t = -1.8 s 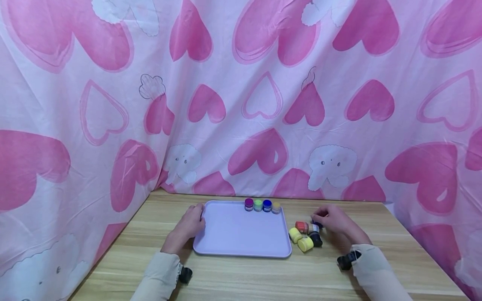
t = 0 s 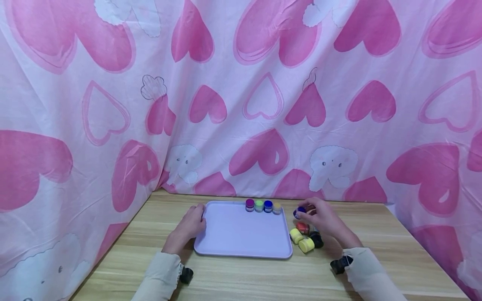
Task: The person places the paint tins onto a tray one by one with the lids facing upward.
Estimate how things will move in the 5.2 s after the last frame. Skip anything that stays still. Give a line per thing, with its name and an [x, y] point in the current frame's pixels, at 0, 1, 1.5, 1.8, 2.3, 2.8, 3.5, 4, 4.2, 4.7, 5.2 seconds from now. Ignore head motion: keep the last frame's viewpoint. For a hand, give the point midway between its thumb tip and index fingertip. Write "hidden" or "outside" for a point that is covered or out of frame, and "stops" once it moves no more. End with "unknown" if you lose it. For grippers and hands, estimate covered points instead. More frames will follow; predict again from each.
dark blue paint tin: [300, 212] [285, 212] [281, 213] stops
right hand: [300, 212] [283, 213] [279, 213] [277, 214] [277, 214] [277, 214] [284, 209] [296, 210] [298, 213] [301, 223] [303, 229]

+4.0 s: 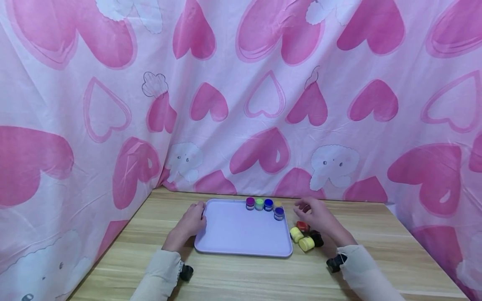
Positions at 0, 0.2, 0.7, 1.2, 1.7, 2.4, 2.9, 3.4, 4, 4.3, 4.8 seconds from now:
red-orange paint tin: [303, 227] [303, 227] [303, 227] [302, 226] [303, 225] [300, 223] [299, 221] [297, 220] [294, 219] [291, 218] [285, 216]
right hand: [296, 209] [298, 212] [301, 222] [303, 228] [303, 228] [301, 225] [300, 222] [299, 219] [296, 219] [293, 218] [287, 217]

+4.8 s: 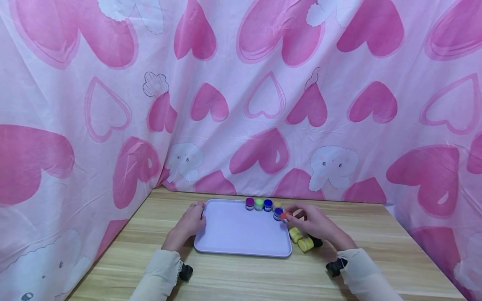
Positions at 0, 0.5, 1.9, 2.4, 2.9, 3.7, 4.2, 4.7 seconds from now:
red-orange paint tin: [285, 217] [280, 216] [275, 210] [272, 209] [270, 210] stops
right hand: [286, 217] [282, 217] [273, 213] [269, 212] stops

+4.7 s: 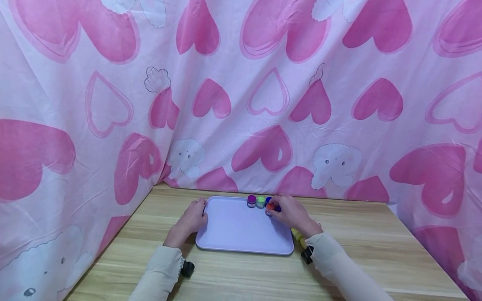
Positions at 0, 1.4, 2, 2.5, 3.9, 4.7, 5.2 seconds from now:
ochre paint tin: hidden hidden [312, 229] [312, 229] [312, 227] [305, 217] [293, 215]
right hand: [269, 211] [286, 207] [301, 216] [307, 226] [310, 223] [304, 214] [292, 211]

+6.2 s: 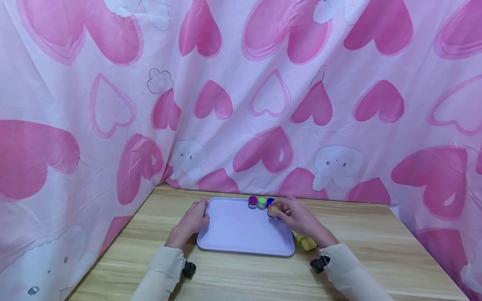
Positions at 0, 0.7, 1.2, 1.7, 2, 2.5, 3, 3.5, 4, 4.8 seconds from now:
ochre paint tin: [274, 211] [265, 207] stops
right hand: [274, 211] [264, 207] [260, 205] [260, 208] [261, 210] [261, 211] [262, 210] [275, 207] [286, 215] [298, 232]

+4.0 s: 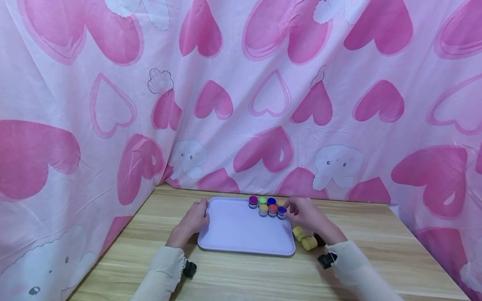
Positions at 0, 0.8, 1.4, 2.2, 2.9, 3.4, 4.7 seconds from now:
yellow paint tin: [299, 233] [299, 233] [299, 233] [298, 224] [283, 215] [272, 211] [259, 204]
right hand: [286, 215] [298, 231] [300, 238] [298, 226] [282, 217] [270, 213] [257, 208]

